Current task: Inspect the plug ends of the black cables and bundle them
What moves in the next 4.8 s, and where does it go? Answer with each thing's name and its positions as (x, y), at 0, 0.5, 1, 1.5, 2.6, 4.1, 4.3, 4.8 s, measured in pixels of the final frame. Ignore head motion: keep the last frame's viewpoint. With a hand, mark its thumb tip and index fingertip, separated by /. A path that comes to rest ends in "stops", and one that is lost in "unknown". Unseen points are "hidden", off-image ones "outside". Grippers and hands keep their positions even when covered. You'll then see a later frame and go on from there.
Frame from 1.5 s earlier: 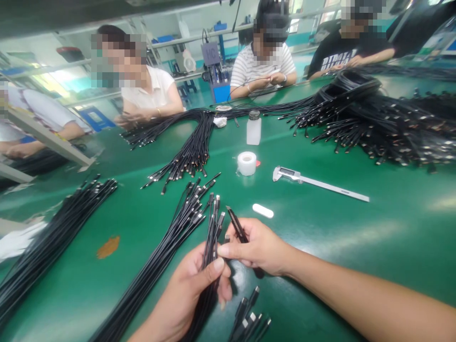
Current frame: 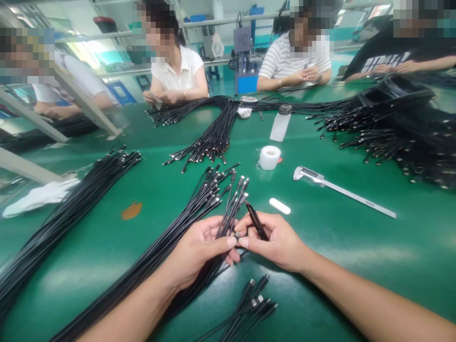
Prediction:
black utility knife: (259, 228) (258, 226) (260, 226) (280, 196) (266, 263) (264, 221) (264, 214) (266, 216)
bundle of black cables: (212, 261) (210, 263) (208, 263) (236, 266) (213, 267) (227, 274) (229, 274) (233, 279)
left hand: (242, 242)/(242, 230) (242, 249)/(235, 224) (239, 238)/(234, 224) (257, 265)/(254, 260) (229, 220)/(229, 217) (244, 231)/(240, 229) (246, 237)/(243, 230) (253, 245)/(248, 244)
right hand: (238, 242)/(236, 233) (240, 243)/(238, 236) (241, 245)/(251, 244) (267, 190)/(261, 184) (281, 301)/(266, 304) (248, 233)/(250, 230) (248, 222)/(252, 225) (249, 224)/(248, 222)

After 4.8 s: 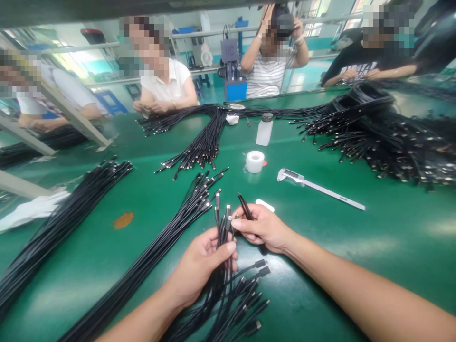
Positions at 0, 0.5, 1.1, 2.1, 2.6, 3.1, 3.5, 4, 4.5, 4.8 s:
left hand: (237, 243)/(235, 243) (237, 244)/(234, 241) (236, 244)/(235, 235) (239, 247)/(229, 250) (233, 238)/(232, 236) (230, 235)/(229, 231) (235, 243)/(228, 239) (236, 242)/(231, 238) (227, 230)/(228, 229) (227, 231)/(229, 234)
right hand: (233, 224)/(234, 223) (235, 224)/(233, 222) (234, 221)/(238, 218) (234, 221)/(232, 220) (235, 221)/(229, 219) (232, 224)/(231, 220) (232, 230)/(231, 223) (231, 235)/(234, 226) (233, 228)/(237, 225) (233, 230)/(236, 225)

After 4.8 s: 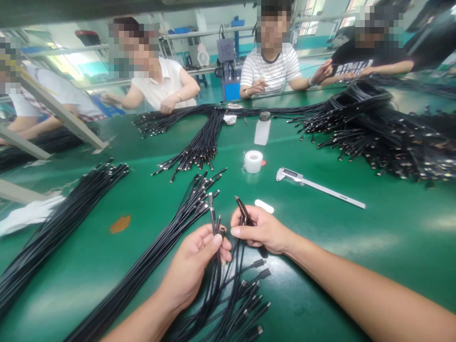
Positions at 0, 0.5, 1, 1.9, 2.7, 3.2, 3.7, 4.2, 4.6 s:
bundle of black cables: (221, 283) (223, 283) (225, 286) (226, 286) (228, 285) stops
left hand: (225, 234)/(228, 237) (228, 238)/(223, 237) (234, 247)/(222, 244) (231, 242)/(223, 245) (235, 248)/(225, 246) (236, 248)/(225, 247) (237, 250)/(225, 249) (237, 251)/(227, 247) (241, 255)/(227, 253)
right hand: (232, 233)/(235, 227) (231, 233)/(233, 226) (230, 234)/(228, 225) (230, 238)/(229, 231) (230, 239)/(230, 229) (232, 241)/(231, 226) (233, 242)/(233, 225) (233, 245)/(233, 227) (230, 239)/(235, 227)

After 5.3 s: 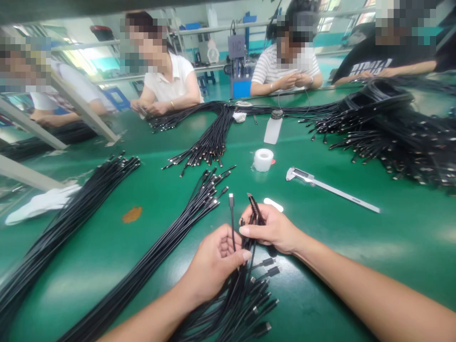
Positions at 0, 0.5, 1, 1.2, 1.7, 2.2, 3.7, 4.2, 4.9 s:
black utility knife: (259, 217) (259, 216) (259, 217) (259, 217) (259, 216) (262, 212) (258, 214) (258, 215) (264, 206)
bundle of black cables: (240, 283) (240, 283) (241, 283) (241, 283) (240, 282) (243, 277) (245, 281) (246, 284) (245, 291)
left hand: (253, 253)/(239, 249) (253, 253)/(239, 248) (253, 253)/(239, 249) (254, 253)/(241, 251) (253, 250)/(241, 251) (247, 239)/(244, 258) (238, 238)/(245, 210) (237, 243)/(252, 231) (251, 261)/(258, 248)
right hand: (240, 231)/(244, 225) (241, 228)/(242, 225) (241, 231)/(245, 224) (240, 231)/(246, 224) (240, 230)/(248, 224) (244, 214)/(245, 214) (237, 229)/(252, 227) (237, 229)/(249, 226) (248, 199)/(244, 208)

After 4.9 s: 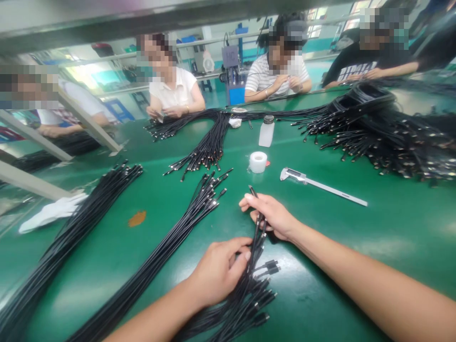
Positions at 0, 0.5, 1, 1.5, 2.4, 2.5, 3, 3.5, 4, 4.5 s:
black utility knife: (259, 204) (261, 215) (260, 214) (260, 210) (263, 211) (263, 212) (260, 210) (261, 209) (260, 207) (259, 206)
bundle of black cables: (244, 283) (243, 330) hidden hidden hidden hidden hidden hidden hidden hidden
bundle of black cables: hidden hidden (172, 231) (156, 245) (221, 262) (219, 259) (226, 252) (224, 250) (220, 251) (220, 250)
left hand: (248, 255)/(255, 244) (240, 249)/(247, 243) (204, 212)/(190, 211) (198, 204)/(184, 209) (247, 229)/(244, 226) (243, 227)/(242, 224) (244, 228)/(240, 230) (240, 225)/(238, 225) stops
right hand: (243, 198)/(241, 207) (243, 212)/(240, 209) (244, 214)/(240, 209) (244, 197)/(242, 202) (250, 191)/(246, 196) (249, 194)/(246, 198) (243, 210)/(244, 211) (244, 200)/(246, 210) (242, 205)/(241, 210) (242, 205)/(242, 209)

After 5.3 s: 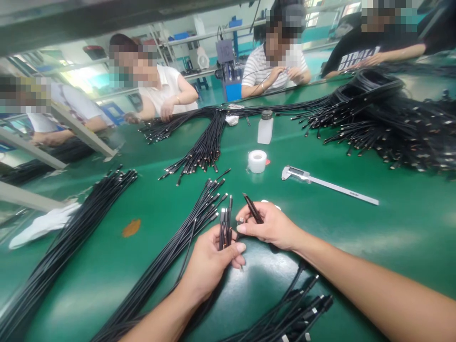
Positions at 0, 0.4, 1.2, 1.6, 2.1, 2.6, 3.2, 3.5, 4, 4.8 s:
black utility knife: (257, 215) (258, 215) (256, 219) (256, 219) (273, 208) (268, 211) (267, 209) (266, 209) (261, 215) (261, 215)
left hand: (248, 243)/(236, 239) (236, 231)/(232, 224) (241, 238)/(235, 235) (241, 238)/(234, 236) (236, 232)/(233, 232) (247, 242)/(241, 241) (238, 233)/(234, 230) (236, 231)/(236, 231) (244, 241)/(236, 248) (238, 233)/(237, 228)
right hand: (237, 228)/(240, 222) (239, 226)/(243, 220) (238, 237)/(240, 224) (239, 233)/(236, 224) (255, 198)/(251, 200) (244, 212)/(245, 208) (244, 214)/(250, 209) (243, 219)/(248, 210) (238, 228)/(238, 220) (237, 228)/(246, 221)

